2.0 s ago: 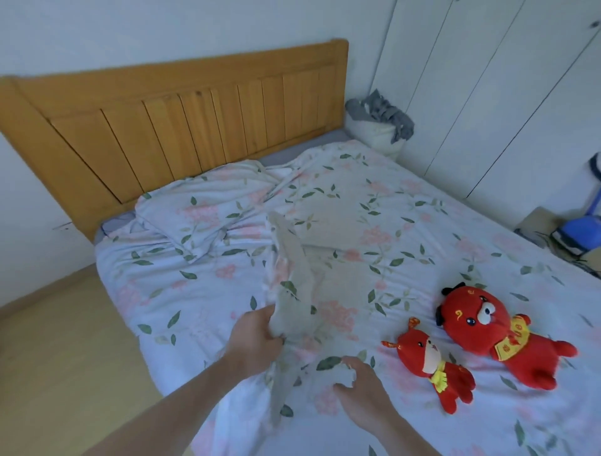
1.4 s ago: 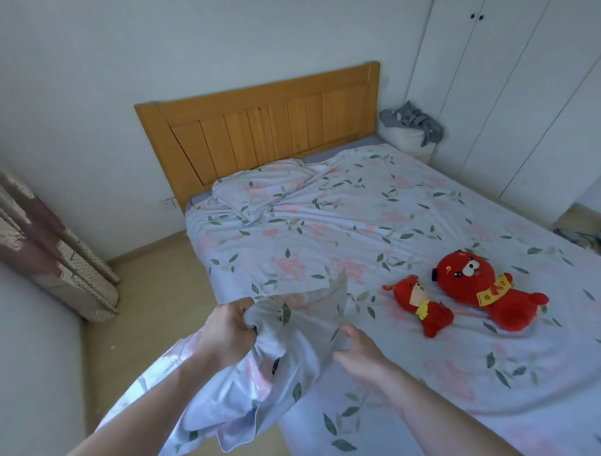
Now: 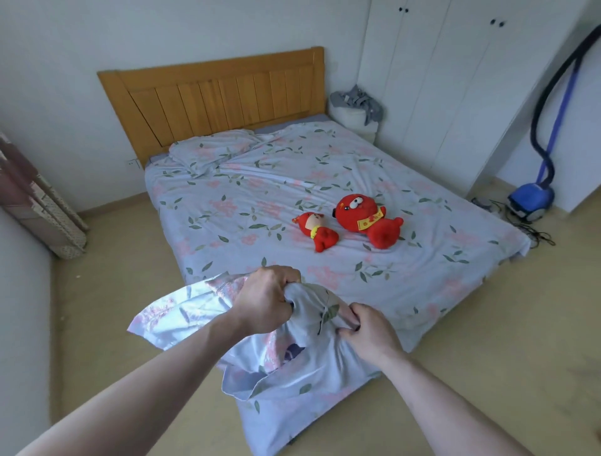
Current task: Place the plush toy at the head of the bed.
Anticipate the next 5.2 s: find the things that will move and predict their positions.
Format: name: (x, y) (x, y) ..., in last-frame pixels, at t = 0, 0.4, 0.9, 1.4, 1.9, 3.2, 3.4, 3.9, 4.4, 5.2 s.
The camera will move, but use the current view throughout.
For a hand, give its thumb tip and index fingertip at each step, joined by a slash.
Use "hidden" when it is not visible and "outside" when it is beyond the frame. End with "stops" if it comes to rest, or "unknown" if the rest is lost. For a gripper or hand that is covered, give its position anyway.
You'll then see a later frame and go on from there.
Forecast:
floral pillow: (282, 338) (371, 309) (441, 229) (525, 205) (547, 182) (567, 114) (560, 110) (511, 90) (463, 76) (410, 79)
left hand: (276, 305)/(282, 296) (323, 274)/(329, 267) (415, 206)/(418, 200) (504, 186)/(508, 179) (522, 165)/(527, 160) (563, 103)/(564, 97) (558, 99)/(560, 92) (511, 76)/(511, 71) (467, 58)/(466, 54) (405, 84)/(400, 82)
right hand: (339, 330)/(353, 327) (386, 292)/(405, 291) (455, 227)/(473, 223) (525, 203)/(539, 200) (545, 177)/(557, 173) (553, 113)/(557, 112) (545, 108)/(548, 108) (501, 91)/(501, 90) (461, 87)/(454, 84) (407, 72)/(408, 72)

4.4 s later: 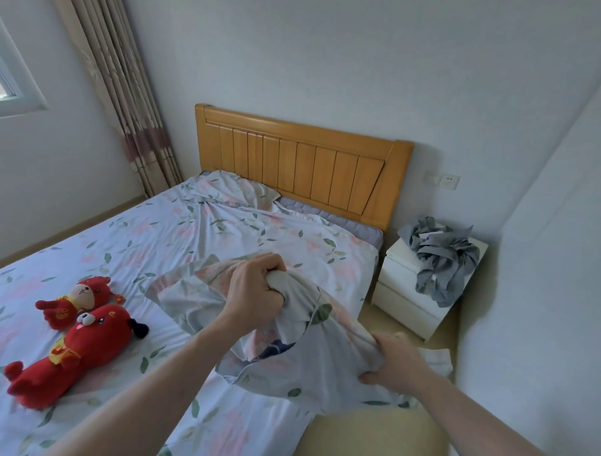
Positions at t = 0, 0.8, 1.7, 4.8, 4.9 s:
floral pillow: (291, 343) (350, 256) (339, 194) (323, 193) (325, 191)
left hand: (266, 299)/(271, 285) (275, 249)/(277, 239) (330, 201)/(331, 199) (322, 172)/(316, 183) (322, 173)/(319, 182)
right hand: (358, 377)/(371, 354) (369, 243)/(370, 244) (361, 190)/(364, 190) (329, 191)/(329, 206) (327, 190)/(328, 204)

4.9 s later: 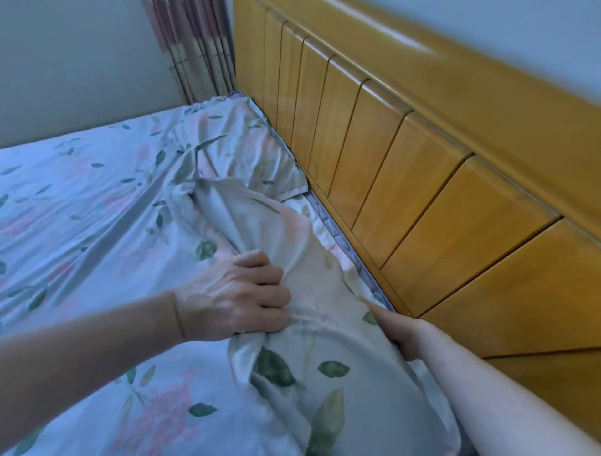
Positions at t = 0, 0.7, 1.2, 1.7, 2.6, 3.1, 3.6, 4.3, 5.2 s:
floral pillow: (310, 320) (336, 294) (333, 259) (328, 259) (310, 273) (313, 277) stops
left hand: (286, 291)/(271, 308) (288, 339)/(286, 330) (293, 306)/(283, 294) (315, 316)/(301, 295) (283, 302)/(280, 302) (290, 317)/(288, 306) (283, 329)/(287, 313) (282, 322)/(280, 320) (286, 295)/(283, 292)
right hand: (347, 292)/(337, 325) (363, 269)/(379, 266) (357, 221)/(360, 216) (355, 215)/(354, 208) (338, 259)/(356, 236) (312, 283)/(327, 261) (330, 285)/(344, 267) (337, 326)/(342, 307) (319, 309)/(326, 288)

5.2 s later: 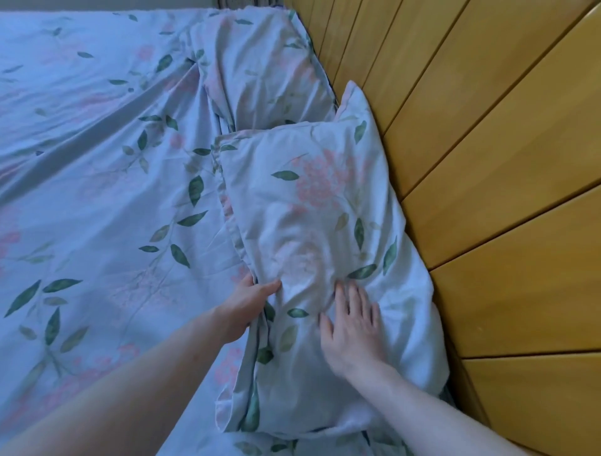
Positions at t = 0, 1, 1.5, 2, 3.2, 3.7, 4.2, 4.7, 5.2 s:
floral pillow: (324, 268) (339, 248) (312, 254) (307, 221) (309, 213) stops
left hand: (281, 278)/(277, 272) (316, 231)/(314, 214) (289, 302)/(257, 267) (246, 306)/(250, 302) outside unknown
right hand: (323, 311)/(339, 282) (425, 206)/(416, 214) (363, 285)/(383, 255) (344, 305)/(380, 296) outside unknown

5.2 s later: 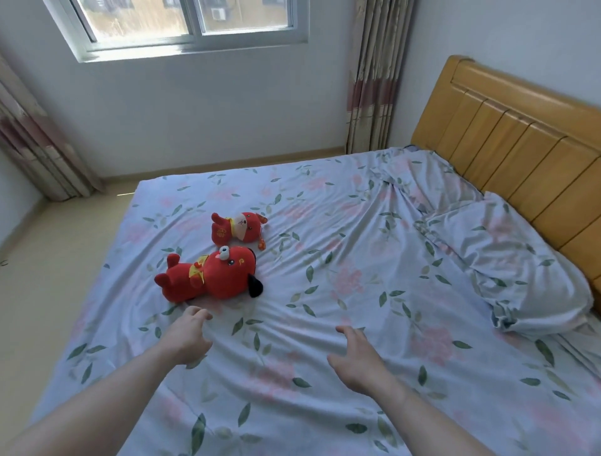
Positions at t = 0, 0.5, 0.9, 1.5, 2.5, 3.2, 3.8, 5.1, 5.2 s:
large red plush dog with black ears: (208, 275) (208, 275) (203, 266) (245, 317) (514, 450) outside outside outside outside
left hand: (208, 339)/(210, 316) (217, 301)/(205, 276) (210, 292)/(196, 276) (235, 292)/(229, 289) outside outside outside (585, 331)/(587, 328) (562, 344)/(564, 342)
right hand: (330, 352)/(336, 326) (285, 352)/(294, 338) (287, 374)/(299, 352) (307, 349)/(324, 352) outside outside outside outside outside

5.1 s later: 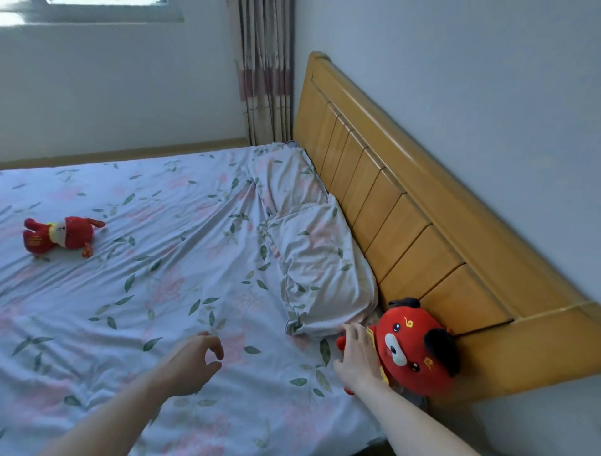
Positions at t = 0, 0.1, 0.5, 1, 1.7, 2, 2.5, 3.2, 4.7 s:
left hand: (222, 361)/(222, 359) (185, 379)/(184, 377) outside outside outside outside outside outside outside
right hand: (340, 358)/(343, 329) (306, 362)/(310, 333) (144, 416)/(157, 373) outside outside outside outside outside outside

